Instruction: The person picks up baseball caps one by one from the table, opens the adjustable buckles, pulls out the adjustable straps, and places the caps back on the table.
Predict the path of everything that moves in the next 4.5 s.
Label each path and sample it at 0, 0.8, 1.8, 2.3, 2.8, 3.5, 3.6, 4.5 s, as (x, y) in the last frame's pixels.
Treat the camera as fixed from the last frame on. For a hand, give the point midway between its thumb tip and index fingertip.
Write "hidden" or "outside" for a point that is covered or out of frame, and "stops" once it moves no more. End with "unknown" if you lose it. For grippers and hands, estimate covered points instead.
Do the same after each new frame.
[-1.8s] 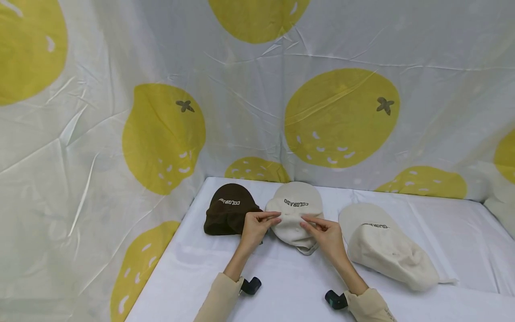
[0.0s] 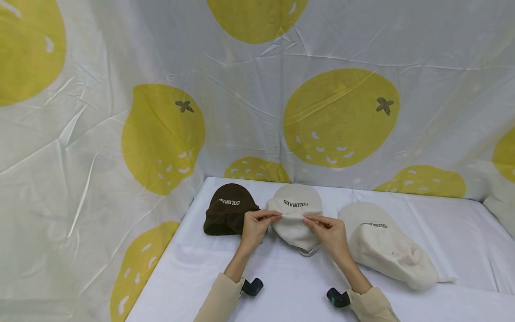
cream Colorado baseball cap: (295, 218) (299, 230) (302, 246) (302, 245) (300, 243) (297, 242) (295, 242) (290, 244)
right hand: (301, 220) (306, 216) (314, 222) (313, 221) (312, 220) (308, 224) (307, 225) (295, 232)

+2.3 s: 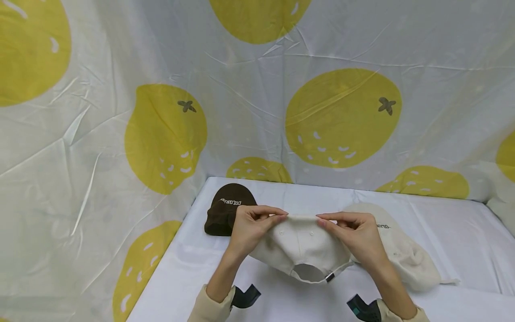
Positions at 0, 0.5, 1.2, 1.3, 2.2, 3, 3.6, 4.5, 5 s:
cream Colorado baseball cap: (303, 245) (302, 243) (299, 241) (296, 242) (292, 244) (296, 246) (299, 250) (309, 239) (311, 237)
left hand: (281, 217) (279, 213) (274, 208) (273, 208) (273, 207) (275, 211) (280, 217) (295, 252) (296, 255)
right hand: (315, 221) (314, 220) (310, 224) (308, 225) (296, 231) (306, 229) (311, 227) (317, 216) (318, 214)

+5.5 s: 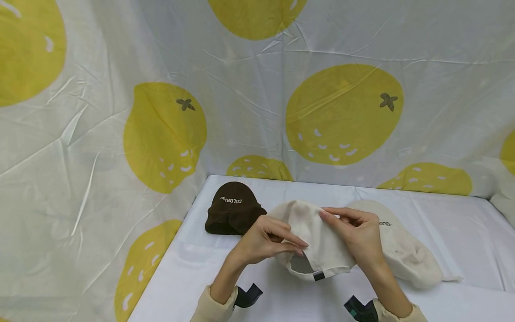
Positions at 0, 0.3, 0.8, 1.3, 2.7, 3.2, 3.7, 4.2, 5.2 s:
cream Colorado baseball cap: (311, 237) (311, 236) (311, 235) (310, 235) (304, 233) (300, 227) (297, 223) stops
left hand: (298, 251) (299, 251) (300, 249) (298, 246) (289, 225) (285, 216) (276, 204) (268, 200) (272, 203)
right hand: (318, 213) (318, 213) (318, 213) (316, 213) (310, 217) (309, 218) (312, 225) (308, 233) (316, 226)

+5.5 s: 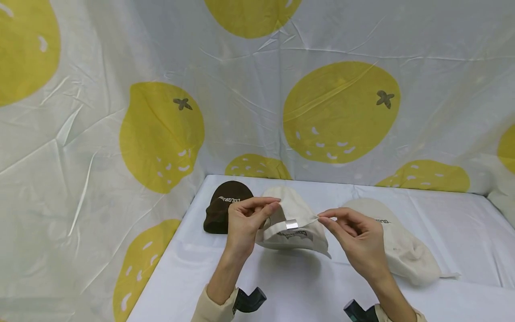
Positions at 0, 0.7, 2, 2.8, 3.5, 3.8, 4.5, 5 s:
cream Colorado baseball cap: (291, 222) (291, 221) (289, 222) (289, 222) (285, 222) (283, 222) (281, 221) (279, 221)
left hand: (273, 205) (288, 224) (297, 228) (297, 231) (299, 231) (298, 231) (290, 225) (291, 228)
right hand: (317, 220) (313, 224) (306, 230) (306, 229) (302, 236) (302, 237) (294, 238) (293, 239)

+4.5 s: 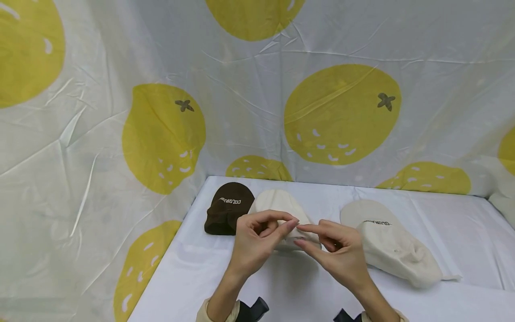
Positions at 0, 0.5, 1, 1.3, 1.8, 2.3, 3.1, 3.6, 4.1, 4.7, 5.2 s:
left hand: (290, 225) (291, 229) (292, 231) (294, 232) (295, 232) (293, 232) (291, 231) (292, 233) (286, 231) (275, 222) (261, 209)

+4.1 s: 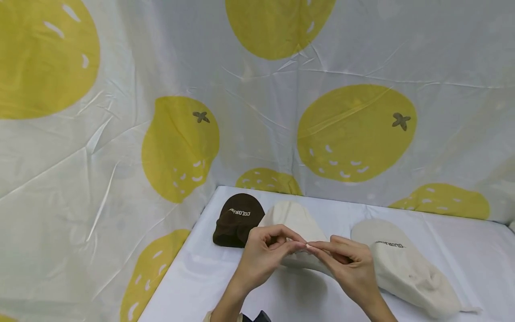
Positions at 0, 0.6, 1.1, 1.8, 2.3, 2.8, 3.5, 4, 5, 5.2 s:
cream Colorado baseball cap: (291, 234) (300, 235) (300, 235) (303, 236) (306, 235) (308, 236) (313, 237) stops
left hand: (299, 247) (288, 236) (273, 223) (245, 212) (253, 216) (261, 218) (265, 216) (289, 225) (303, 230) (301, 229)
right hand: (307, 254) (308, 254) (310, 252) (315, 249) (317, 246) (320, 245) (328, 236) (330, 233) (325, 236) (325, 237)

